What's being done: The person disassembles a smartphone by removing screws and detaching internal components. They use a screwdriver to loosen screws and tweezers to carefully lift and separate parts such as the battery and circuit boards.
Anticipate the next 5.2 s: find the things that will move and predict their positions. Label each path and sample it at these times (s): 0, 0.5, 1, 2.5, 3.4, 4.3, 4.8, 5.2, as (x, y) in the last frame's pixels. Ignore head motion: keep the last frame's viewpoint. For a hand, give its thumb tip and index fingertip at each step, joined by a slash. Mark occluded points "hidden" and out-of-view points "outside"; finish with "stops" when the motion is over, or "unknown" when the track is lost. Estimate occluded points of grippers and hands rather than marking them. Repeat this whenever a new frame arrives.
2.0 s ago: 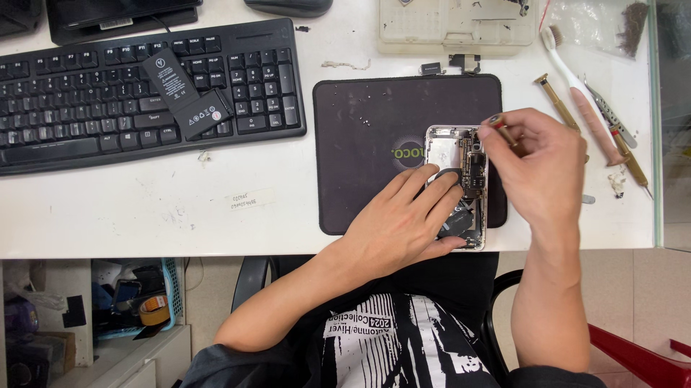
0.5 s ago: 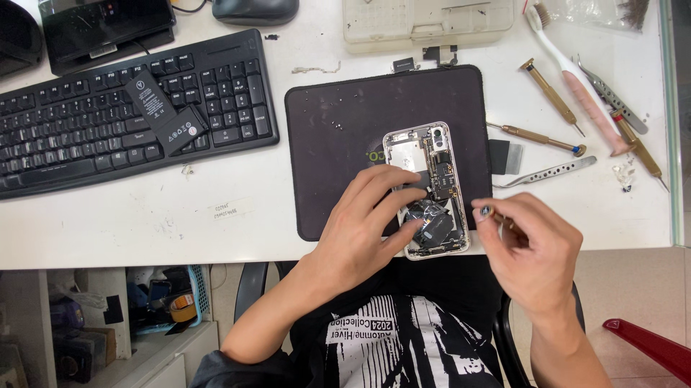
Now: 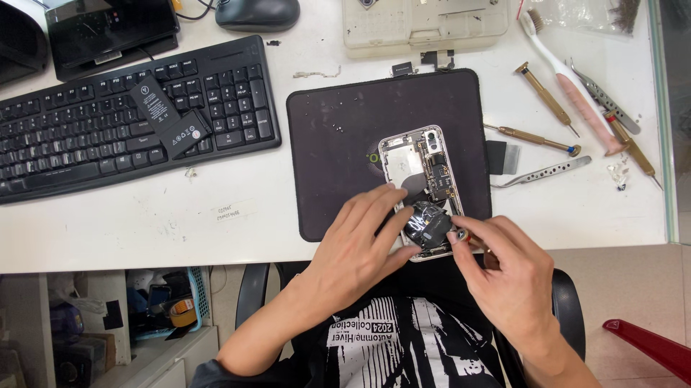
opened smartphone chassis: (423, 194) (415, 203) (418, 192) (412, 176) stops
brass screwdriver with red band: (478, 241) (482, 204) (565, 167) (530, 144) stops
curved silver perforated tweezers: (545, 172) (545, 172) (545, 172) (366, 196) (357, 194) (357, 200) stops
left hand: (415, 251)/(407, 207) (409, 253)/(418, 238) (388, 227)/(382, 160) (372, 223)/(353, 162) (374, 224)/(355, 163) (374, 224)/(361, 176) stops
right hand: (455, 235)/(459, 214) (468, 198)/(463, 176) (550, 166)/(556, 146) (399, 206)/(394, 191) stops

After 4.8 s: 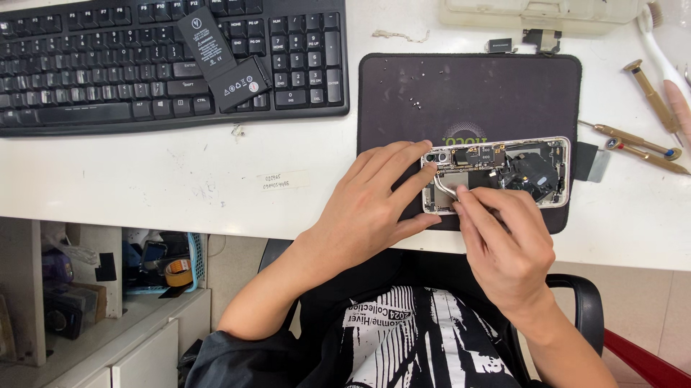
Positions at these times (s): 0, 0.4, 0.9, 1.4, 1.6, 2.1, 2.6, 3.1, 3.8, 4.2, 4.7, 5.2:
left hand: (434, 219)/(430, 168) (434, 220)/(430, 168) (435, 221)/(431, 169) (434, 221)/(430, 169) (434, 221)/(430, 168) (433, 221)/(430, 168) (436, 221)/(423, 177) (434, 222)/(425, 178) (432, 222)/(425, 178) (433, 223)/(425, 181) (433, 223)/(425, 181) (434, 222)/(421, 165)

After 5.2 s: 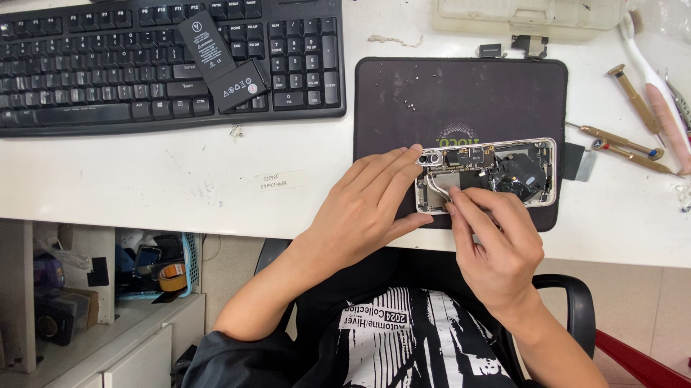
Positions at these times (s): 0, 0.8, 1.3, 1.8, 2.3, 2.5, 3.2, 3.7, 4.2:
curved silver perforated tweezers: (469, 207) (469, 208) (466, 209) (474, 217) (476, 216) (472, 214) (467, 202) (466, 190) (465, 207)
left hand: (428, 218)/(415, 163) (428, 221)/(419, 167) (427, 221)/(421, 169) (427, 221)/(424, 177) stops

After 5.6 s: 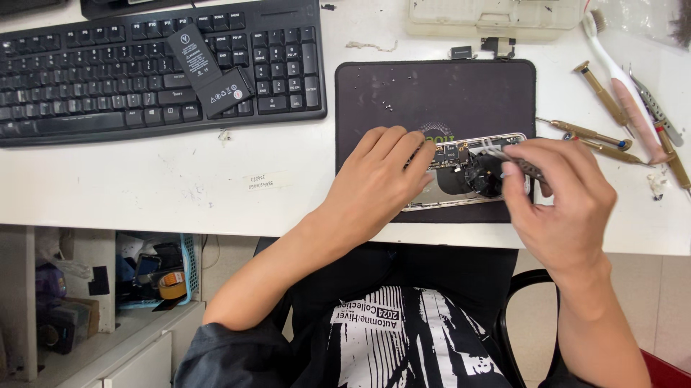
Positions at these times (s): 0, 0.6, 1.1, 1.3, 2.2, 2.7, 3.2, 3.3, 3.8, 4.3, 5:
opened smartphone chassis: (462, 172) (464, 170) (462, 170) (462, 176) (472, 200) (465, 188) (456, 184) stops
curved silver perforated tweezers: (516, 163) (491, 176) (488, 181) (495, 172) (554, 184) (501, 197) (463, 189) (462, 186) (439, 205) stops
left hand: (426, 180)/(427, 145) (414, 165)/(432, 145) (411, 170)/(430, 153) (412, 179)/(435, 160) (423, 218)/(451, 190) (427, 225)/(438, 147) (424, 224)/(426, 128) (424, 224)/(425, 129) (426, 226)/(424, 137) (413, 216)/(405, 165) (403, 195)/(401, 171)
right hand: (506, 166)/(511, 150) (478, 178)/(473, 158) (478, 178)/(479, 165) (480, 173)/(481, 157) (536, 182)/(536, 166) (478, 190)/(485, 167) (438, 186)/(445, 160) (440, 183)/(445, 162) (453, 175)/(449, 165) (452, 181)/(445, 171) (450, 181)/(441, 168)

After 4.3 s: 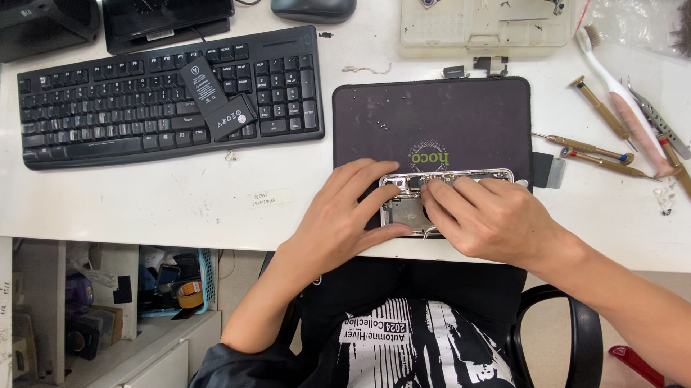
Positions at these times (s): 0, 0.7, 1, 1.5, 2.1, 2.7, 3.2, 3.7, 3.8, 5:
curved silver perforated tweezers: (432, 228) (434, 227) (435, 227) (430, 223) (427, 224) (426, 216) (426, 212) (427, 214) (426, 214) (495, 212)
left hand: (407, 234)/(396, 185) (396, 214)/(393, 191) (394, 203)/(394, 190) (397, 205)/(395, 192) (401, 206)/(393, 196) (398, 191)/(397, 187) (398, 216)/(395, 202) (402, 225)/(398, 204) (402, 225)/(397, 202) (417, 196)/(433, 177)
right hand: (446, 199)/(439, 189) (444, 199)/(434, 187) (445, 199)/(436, 189) (427, 203)/(422, 191) (425, 210)/(419, 196) (420, 214)/(419, 195) (422, 213)/(416, 191) (424, 214)/(414, 193) (425, 215)/(413, 192) (461, 207)/(469, 189)

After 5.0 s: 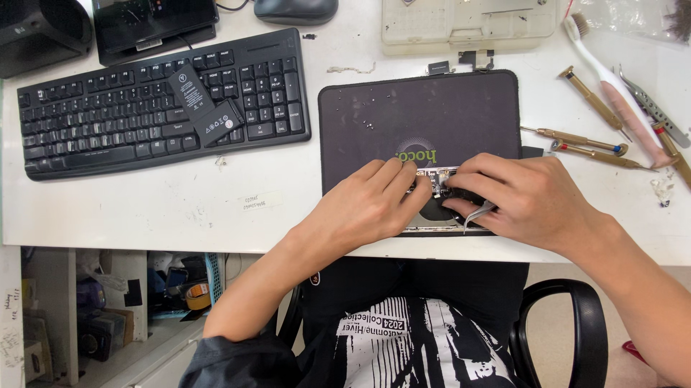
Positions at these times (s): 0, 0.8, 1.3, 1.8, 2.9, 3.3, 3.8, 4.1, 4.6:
curved silver perforated tweezers: (485, 208) (489, 204) hidden hidden (463, 200) (480, 178) (466, 169) (488, 181) (456, 217)
left hand: (405, 194)/(419, 175) (413, 199)/(419, 166) (414, 199)/(419, 163) (414, 201)/(418, 165) (401, 198)/(410, 176) (412, 204)/(414, 172) (422, 239)/(418, 171) (421, 240)/(422, 170) (416, 243)/(424, 174)
right hand: (451, 204)/(458, 185) (482, 177)/(458, 161) (484, 180)/(458, 159) (478, 181)/(462, 161) (455, 202)/(452, 185) (462, 189)/(455, 166) (458, 179)/(453, 164) (476, 198)/(469, 178) (475, 227)/(462, 205)

